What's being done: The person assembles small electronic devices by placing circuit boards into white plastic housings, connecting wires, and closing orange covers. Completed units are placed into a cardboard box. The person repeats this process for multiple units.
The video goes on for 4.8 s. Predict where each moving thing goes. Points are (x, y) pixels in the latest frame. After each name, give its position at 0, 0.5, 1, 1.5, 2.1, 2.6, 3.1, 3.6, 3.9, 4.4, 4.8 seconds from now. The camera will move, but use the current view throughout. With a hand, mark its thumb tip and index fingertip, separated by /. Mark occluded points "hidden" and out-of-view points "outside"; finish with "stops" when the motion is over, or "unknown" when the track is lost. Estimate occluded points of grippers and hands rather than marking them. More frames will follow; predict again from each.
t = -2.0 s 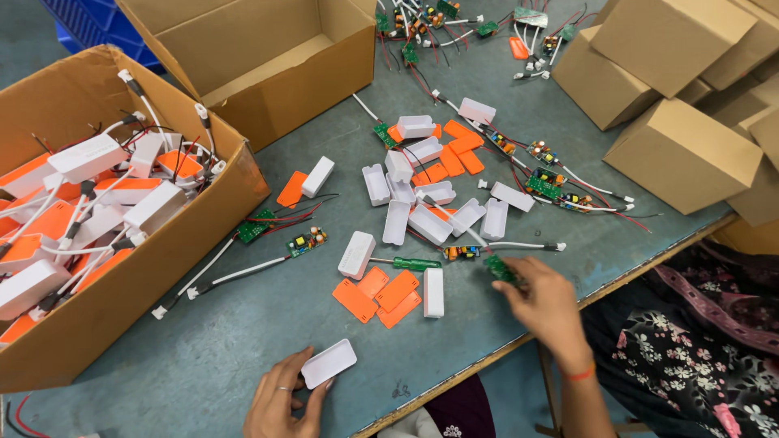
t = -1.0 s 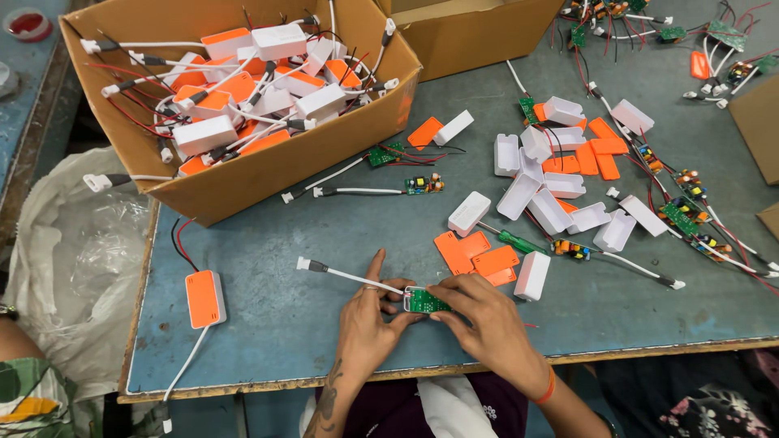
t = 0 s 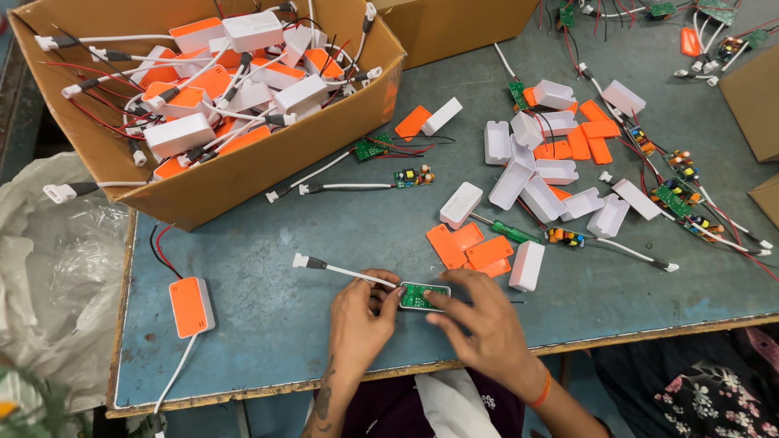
green circuit board with white cable: (424, 297) (424, 296) (430, 298) (428, 301) (429, 298) (424, 299) (401, 275) (368, 165) (367, 162) (376, 167) (369, 169)
left hand: (400, 289)/(395, 283) (400, 309)/(394, 292) (426, 322)/(428, 303) (414, 323)/(427, 301) (415, 321)/(427, 301) (378, 309)/(397, 280) (364, 269)/(376, 256) (342, 169)/(345, 162) (352, 181)/(355, 164) (366, 200)/(368, 178) (359, 194)/(360, 178)
right hand: (430, 319)/(430, 291) (435, 329)/(433, 296) (483, 322)/(483, 304) (476, 295)/(473, 289) (456, 316)/(459, 287) (448, 324)/(451, 280) (442, 307)/(457, 251) (472, 293)/(470, 278) (471, 291)/(473, 282) (473, 225)/(477, 216) (546, 176)/(544, 166)

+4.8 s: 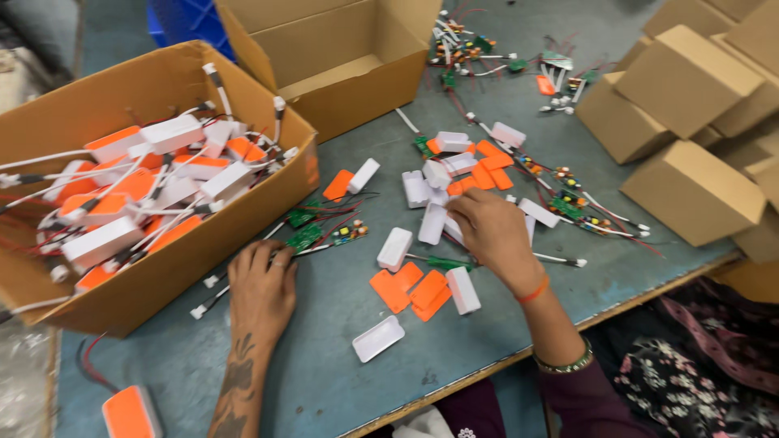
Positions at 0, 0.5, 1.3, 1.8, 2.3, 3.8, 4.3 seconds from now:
white plastic housing: (377, 338) (377, 338) (389, 344) (392, 327) (386, 337) (376, 342) (385, 341)
green circuit board with white cable: (493, 259) (501, 257) (516, 281) (432, 412) (370, 347) (375, 342) (384, 341)
left hand: (295, 267)/(293, 252) (341, 302)/(342, 286) (401, 353)/(402, 327) (409, 384)/(434, 355) (345, 351)/(344, 322) (328, 381)/(345, 338) (344, 378)/(358, 334)
right hand: (452, 217)/(449, 209) (516, 274)/(517, 252) (539, 271)/(546, 275) (420, 382)/(423, 378) (394, 369)/(381, 324) (397, 352)/(391, 334) (398, 353)/(390, 325)

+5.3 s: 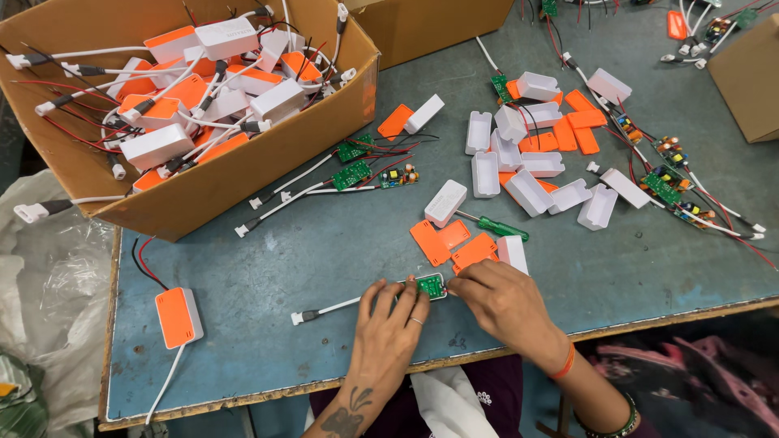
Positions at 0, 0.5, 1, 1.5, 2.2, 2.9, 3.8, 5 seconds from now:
white plastic housing: (422, 288) (423, 290) (422, 293) (416, 293) (413, 290) (408, 295) (406, 294) (405, 289)
green circuit board with white cable: (425, 287) (423, 290) (422, 293) (414, 293) (411, 289) (402, 296) (400, 296) hidden
orange plastic cover: (430, 242) (430, 242) (430, 242) (430, 242) (431, 234) (411, 268) (407, 269) (412, 286)
left hand: (410, 318)/(422, 287) (413, 316)/(425, 288) (405, 313)/(424, 291) (403, 316)/(415, 291) (383, 321)/(374, 304) (391, 312)/(380, 285) (374, 320)/(383, 298) (363, 316)/(364, 292)
right hand: (459, 296)/(454, 286) (463, 294)/(449, 285) (478, 283)/(464, 273) (430, 257)/(447, 232) (429, 245)/(438, 225) (405, 282)/(411, 249) (402, 283)/(409, 254) (417, 306)/(413, 275)

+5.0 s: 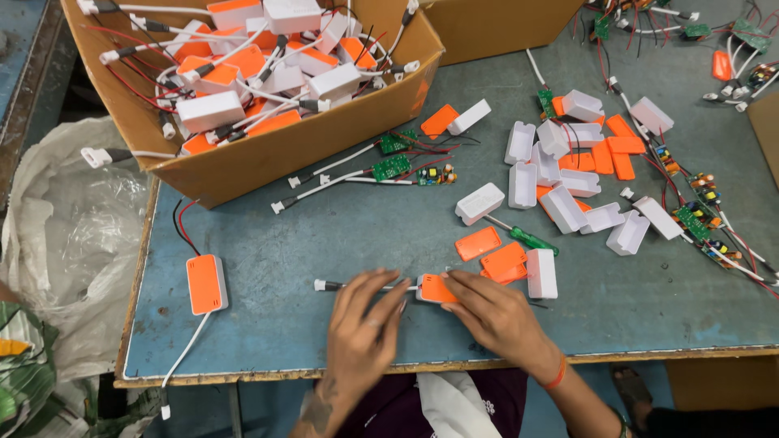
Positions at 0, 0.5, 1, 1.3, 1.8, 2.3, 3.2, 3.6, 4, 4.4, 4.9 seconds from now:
white plastic housing: (436, 290) (422, 310) (415, 319) (417, 320) (411, 319) (410, 324) (427, 308) (412, 303) (399, 291) (394, 283) (418, 288)
orange plastic cover: (439, 288) (433, 320) (428, 330) (428, 332) (416, 337) (407, 339) (433, 322) (418, 315) (401, 292) (395, 284) (422, 295)
left hand: (392, 310)/(398, 286) (432, 326)/(396, 283) (432, 321)/(429, 293) (432, 322)/(433, 297) (421, 327)/(433, 305) (431, 330)/(428, 304) (429, 312)/(432, 280) (411, 297)/(415, 272) (386, 274)/(390, 254) (381, 268)/(387, 250) (415, 284)/(418, 255)
right hand: (446, 308)/(447, 276) (438, 326)/(451, 306) (430, 340)/(448, 320) (429, 343)/(447, 325) (435, 340)/(429, 312) (429, 339)/(431, 316) (429, 328)/(428, 298) (431, 320)/(418, 294) (425, 318)/(416, 288) (428, 317)/(430, 308) (421, 320)/(414, 286)

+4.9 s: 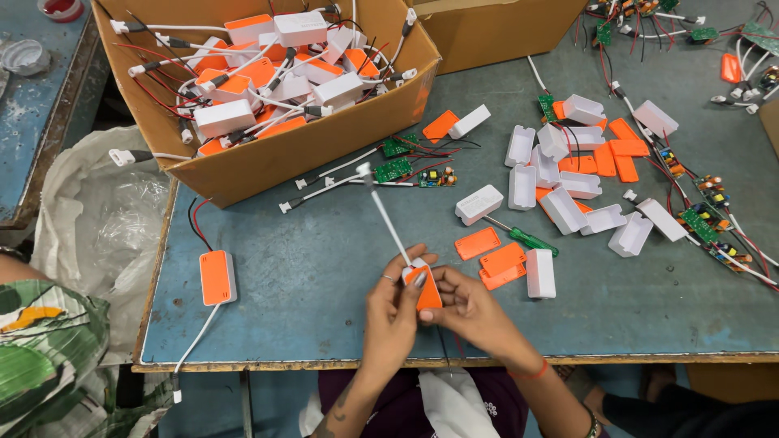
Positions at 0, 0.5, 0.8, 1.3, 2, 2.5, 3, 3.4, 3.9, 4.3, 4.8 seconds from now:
white plastic housing: (420, 282) (419, 280) (414, 277) (416, 266) (427, 287) (436, 286) (438, 307) (442, 324) (448, 298) (409, 272) (296, 137)
orange plastic cover: (424, 288) (421, 282) (416, 278) (418, 270) (434, 298) (443, 297) (456, 315) (459, 333) (459, 305) (420, 280) hidden
left hand: (416, 277)/(420, 249) (413, 265)/(420, 247) (407, 259)/(414, 239) (429, 279)/(424, 252) (435, 289)/(438, 263) (436, 297)/(439, 265) (454, 320)/(423, 276) (477, 342)/(450, 283) (449, 324)/(445, 284) (406, 293)/(402, 263) (264, 170)/(272, 116)
right hand: (422, 314)/(417, 281) (429, 294)/(416, 288) (433, 287)/(413, 282) (435, 289)/(417, 273) (427, 310)/(426, 277) (455, 297)/(457, 267) (452, 313)/(438, 288) (451, 335)/(444, 308) (480, 279)/(454, 258) (477, 290)/(467, 261) (500, 305)/(500, 292)

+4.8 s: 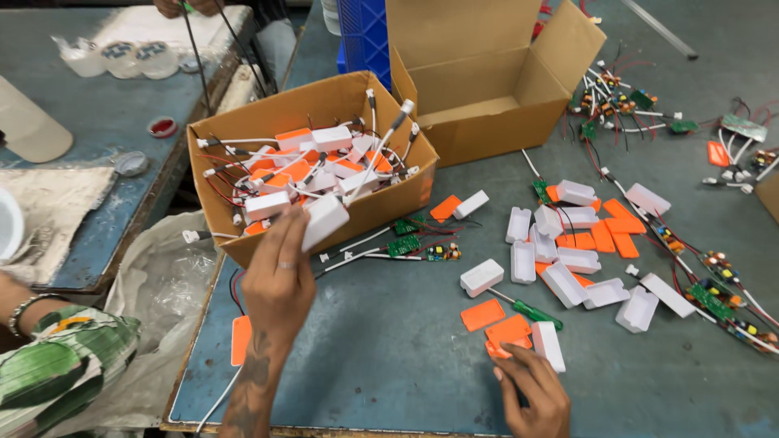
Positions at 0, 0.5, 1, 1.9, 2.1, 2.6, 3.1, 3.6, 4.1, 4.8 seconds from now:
white plastic housing: (320, 221) (310, 190) stops
orange plastic cover: (482, 314) (482, 314) (482, 314) (482, 314) (479, 320) (457, 311) stops
orange plastic cover: (508, 331) (508, 331) (508, 331) (503, 324) (500, 340) (484, 342) (485, 343) (467, 334) stops
orange plastic cover: (509, 348) (506, 341) (506, 341) (506, 340) (503, 355) (475, 355) (468, 356) (459, 357) stops
white plastic housing: (548, 347) (548, 347) (548, 347) (548, 347) (548, 347) (548, 347) (548, 347) (547, 346) (526, 360) (409, 387)
green circuit board with red wires: (710, 302) (710, 302) (710, 302) (710, 302) (710, 302) (711, 293) (741, 261) (666, 293) (638, 311) (460, 375)
white plastic housing: (637, 309) (637, 309) (637, 309) (619, 323) stops
left hand: (293, 247)/(301, 209) (364, 230)/(377, 205) (426, 254)/(414, 212) (487, 350)/(488, 322) (480, 358)/(484, 337) (470, 362)/(474, 331) (479, 360)/(482, 327) (533, 372)/(560, 339) (504, 376)/(522, 363) (408, 400)/(394, 349)
right hand: (499, 370)/(498, 356) (511, 365)/(510, 353) (606, 348)/(611, 335) (604, 311)/(610, 301) (636, 297)/(638, 283) (706, 301)/(722, 289) (740, 279)/(763, 262) (669, 310)/(687, 284) (639, 329)/(653, 299) (470, 394)/(470, 360)

